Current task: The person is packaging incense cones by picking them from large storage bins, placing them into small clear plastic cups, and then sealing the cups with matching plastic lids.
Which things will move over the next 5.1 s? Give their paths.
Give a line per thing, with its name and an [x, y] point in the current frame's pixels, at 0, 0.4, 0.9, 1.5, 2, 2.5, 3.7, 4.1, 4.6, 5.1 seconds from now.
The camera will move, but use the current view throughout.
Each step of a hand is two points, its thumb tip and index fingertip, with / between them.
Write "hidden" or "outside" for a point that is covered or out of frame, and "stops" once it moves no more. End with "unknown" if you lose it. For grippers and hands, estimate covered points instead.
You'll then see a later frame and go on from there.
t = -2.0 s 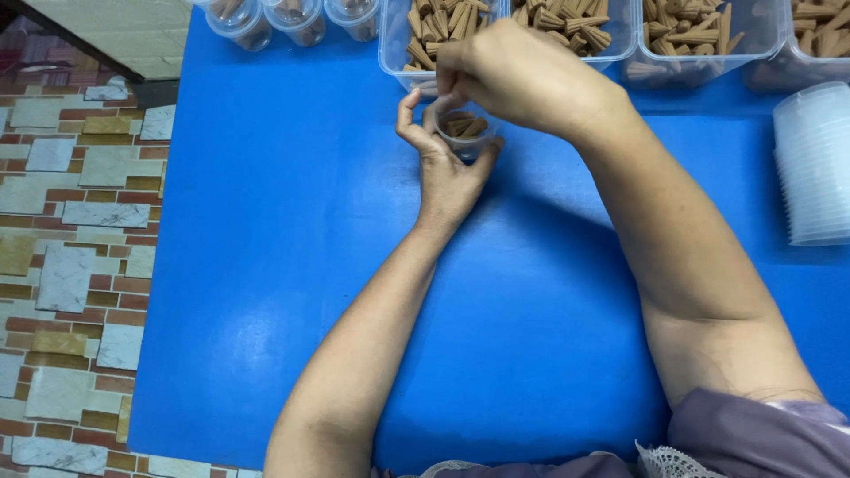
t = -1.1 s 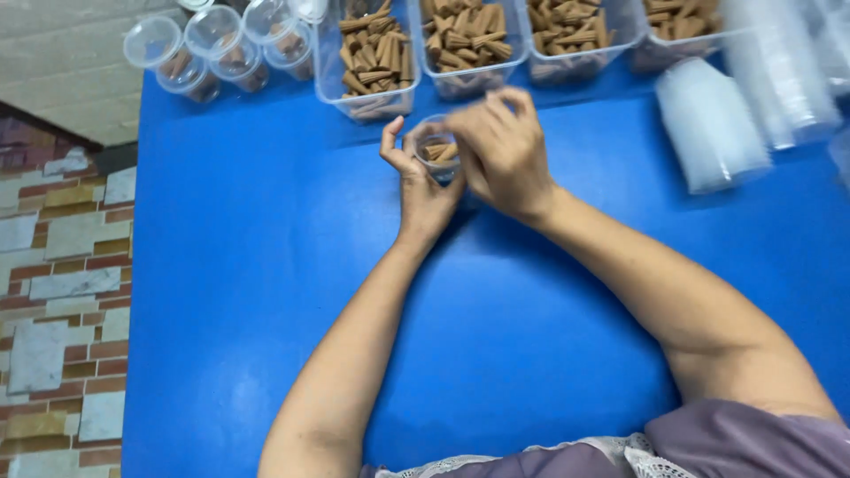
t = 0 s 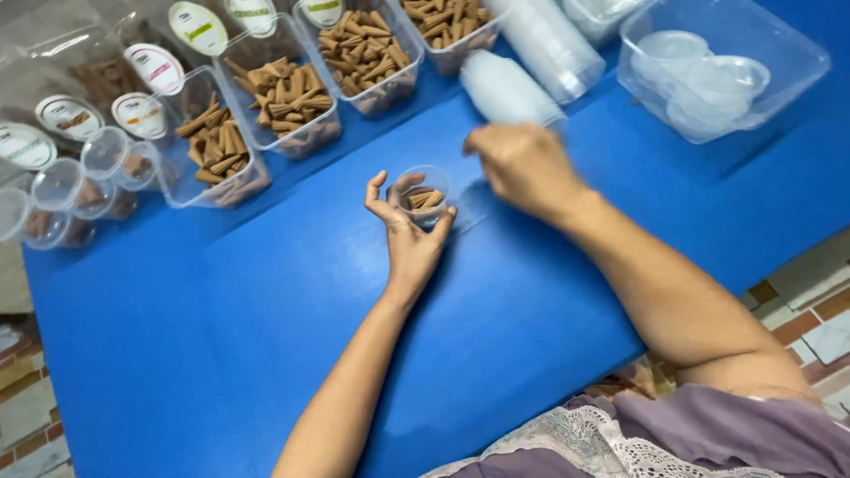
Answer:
small clear plastic cup: [424, 197] [496, 192] [509, 195] [509, 196] [508, 196] [503, 192] [504, 196] [504, 198] [452, 188] [380, 223]
round clear plastic lid: hidden hidden hidden hidden [710, 77] [717, 72] [731, 56] [739, 57] [665, 47] [384, 213]
left hand: [455, 211]/[388, 175] [518, 210]/[468, 167] [530, 216]/[483, 168] [528, 216]/[482, 166] [527, 217]/[483, 167] [523, 214]/[476, 166] [526, 221]/[474, 165] [525, 222]/[475, 167] [478, 206]/[417, 167] [419, 236]/[334, 205]
right hand: [486, 148]/[472, 147] [696, 43]/[710, 25] [692, 84]/[717, 40] [690, 84]/[719, 39] [688, 95]/[726, 42] [750, 41]/[748, 53] outside/[778, 11] [783, 1]/[782, 9] outside [392, 194]/[392, 182]

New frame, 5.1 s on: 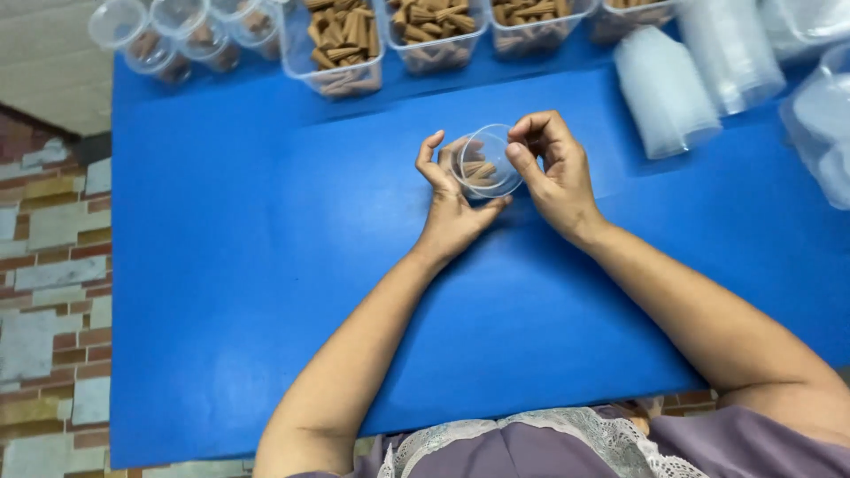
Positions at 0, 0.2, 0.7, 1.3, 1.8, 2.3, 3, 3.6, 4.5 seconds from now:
small clear plastic cup: [479, 169] [472, 162] [480, 157] [478, 159] [469, 156] [463, 163] [473, 172] [482, 148] [471, 179]
round clear plastic lid: [494, 159] [481, 147] [480, 150] [479, 154] [469, 150] [464, 158] [474, 170] [485, 144] [472, 176]
left hand: [512, 196]/[443, 133] [517, 207]/[435, 129] [476, 164]/[440, 125] [474, 166]/[438, 123] [441, 144]/[450, 138] [436, 137]/[447, 147] [456, 139]/[462, 153] [456, 142]/[457, 124] [467, 140]/[479, 142]
right hand: [512, 143]/[515, 130] [497, 134]/[499, 122] [497, 136]/[497, 122] [499, 138]/[497, 113] [497, 144]/[487, 126] [490, 152]/[478, 138] [495, 151]/[487, 142] [511, 135]/[506, 125] [495, 157]/[484, 141]

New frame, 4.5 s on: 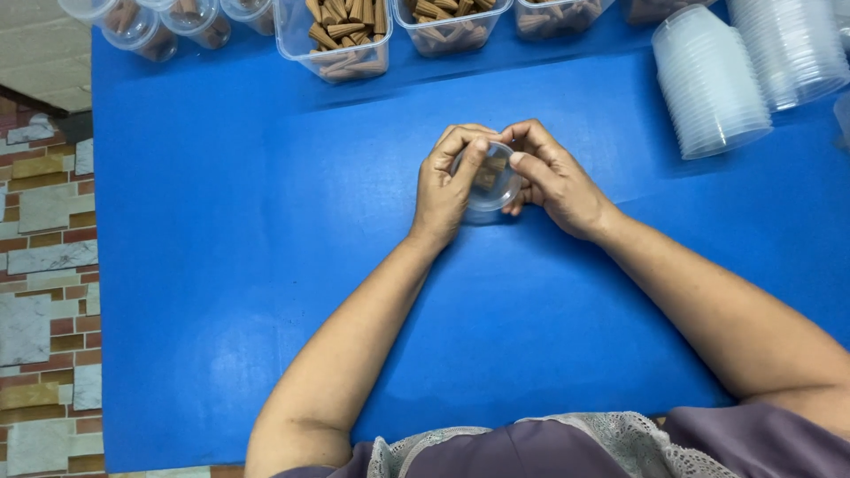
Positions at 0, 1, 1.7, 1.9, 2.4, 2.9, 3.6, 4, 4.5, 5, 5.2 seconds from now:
small clear plastic cup: [486, 181] [496, 159] [500, 176] [499, 170] [505, 172] [508, 166] [512, 153] [513, 153] [516, 145] [445, 113] [300, 74]
round clear plastic lid: [487, 177] [499, 155] [503, 175] [501, 167] [508, 169] [511, 165] [514, 150] [516, 150] [518, 141] [444, 108] [297, 68]
left hand: [484, 139]/[497, 140] [470, 134]/[477, 128] [489, 144]/[494, 149] [480, 140]/[486, 133] [492, 144]/[497, 143] [494, 145]/[501, 134] [489, 141]/[496, 105] [492, 142]/[509, 108] [527, 181]/[517, 125] [469, 140]/[406, 91] [339, 92]/[245, 68]
right hand: [513, 155]/[501, 137] [524, 142]/[513, 124] [518, 151]/[510, 140] [523, 141]/[517, 133] [524, 140]/[515, 131] [531, 132]/[520, 127] [540, 123]/[527, 125] [543, 123]/[528, 124] [555, 111]/[529, 122] [558, 116]/[509, 127] [539, 127]/[503, 142]

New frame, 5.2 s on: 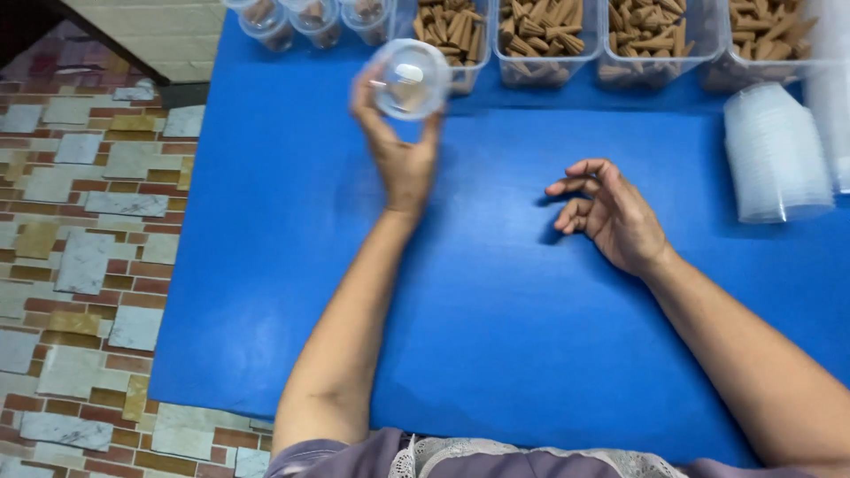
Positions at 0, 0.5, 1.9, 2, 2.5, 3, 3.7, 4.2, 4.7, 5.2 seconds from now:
small clear plastic cup: [409, 84] outside outside stops
round clear plastic lid: [409, 78] outside outside stops
small clear plastic cup: hidden hidden hidden hidden hidden hidden hidden hidden [784, 203] [766, 258]
left hand: [440, 104]/[369, 71] outside [275, 1]/outside [295, 37]/[200, 35] [606, 208]/[600, 181] [619, 208]/[619, 197] [620, 202]/[621, 193] [587, 180]/[592, 173] [588, 182]/[596, 169] [592, 191]/[603, 171]
right hand: [611, 167]/[572, 175] [572, 200]/[554, 204] [562, 211]/[545, 218] [559, 213]/[544, 219] [555, 215]/[553, 212] [601, 222]/[599, 219] [558, 217]/[557, 215] [612, 206]/[605, 202] [817, 212]/[831, 199] [796, 243]/[794, 232]

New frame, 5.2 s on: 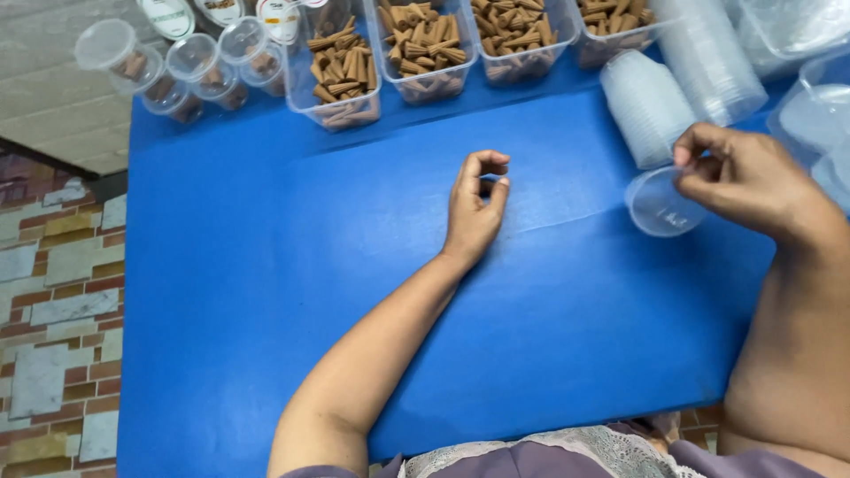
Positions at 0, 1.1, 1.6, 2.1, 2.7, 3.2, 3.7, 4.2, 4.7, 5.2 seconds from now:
small clear plastic cup: [664, 202] [438, 151] [359, 155] [346, 147] [340, 142] [344, 142] [365, 147] [366, 148] [355, 143] [356, 143]
brown incense cone: hidden hidden hidden hidden hidden [315, 54] [366, 146] [372, 150] [355, 148] [356, 146]
left hand: [502, 181]/[504, 161] [473, 162]/[406, 128] [388, 154]/[317, 142] [373, 146]/[307, 137] [368, 141]/[303, 131] [372, 143]/[305, 133] [394, 149]/[328, 124] [395, 150]/[328, 129] [384, 146]/[316, 134] [382, 151]/[317, 133]
right hand: [683, 183]/[677, 173] [536, 185]/[519, 153] [493, 190]/[480, 181] [336, 60]/[319, 61] [347, 63]/[335, 52] [329, 57]/[307, 51] [380, 141]/[374, 147] [373, 146]/[364, 149] [315, 75]/[306, 74] [323, 63]/[311, 58]

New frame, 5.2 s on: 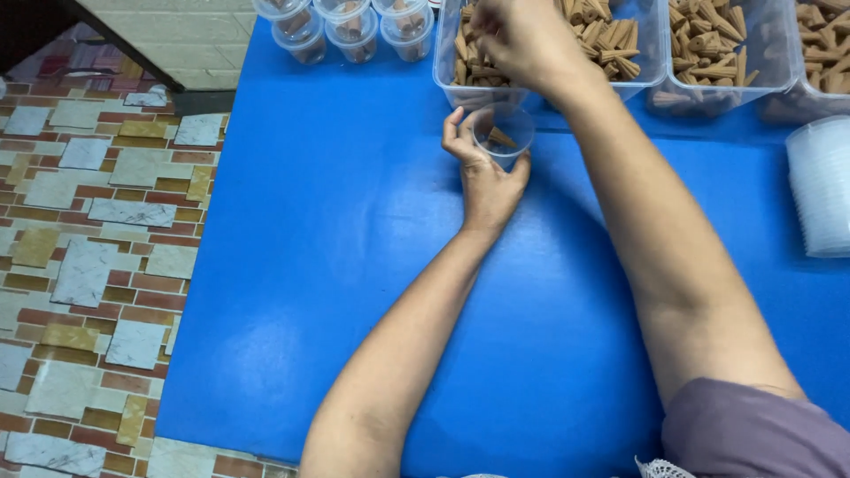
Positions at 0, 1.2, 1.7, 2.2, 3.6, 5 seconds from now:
small clear plastic cup: [502, 134] [512, 144] [511, 137] [505, 134] [518, 131] [581, 180]
brown incense cone: [501, 138] [510, 150] [507, 149] [504, 148] [518, 145] hidden
brown incense cone: [483, 42] [509, 137] [503, 138] [499, 138] [512, 135] hidden
left hand: [525, 151]/[466, 113] [525, 153]/[475, 111] [533, 152]/[471, 109] [533, 150]/[467, 109] [542, 151]/[478, 106] [592, 206]/[572, 134]
right hand: [489, 36]/[479, 28] [525, 147]/[526, 143] [556, 34]/[540, 32] [524, 55]/[509, 53] unknown

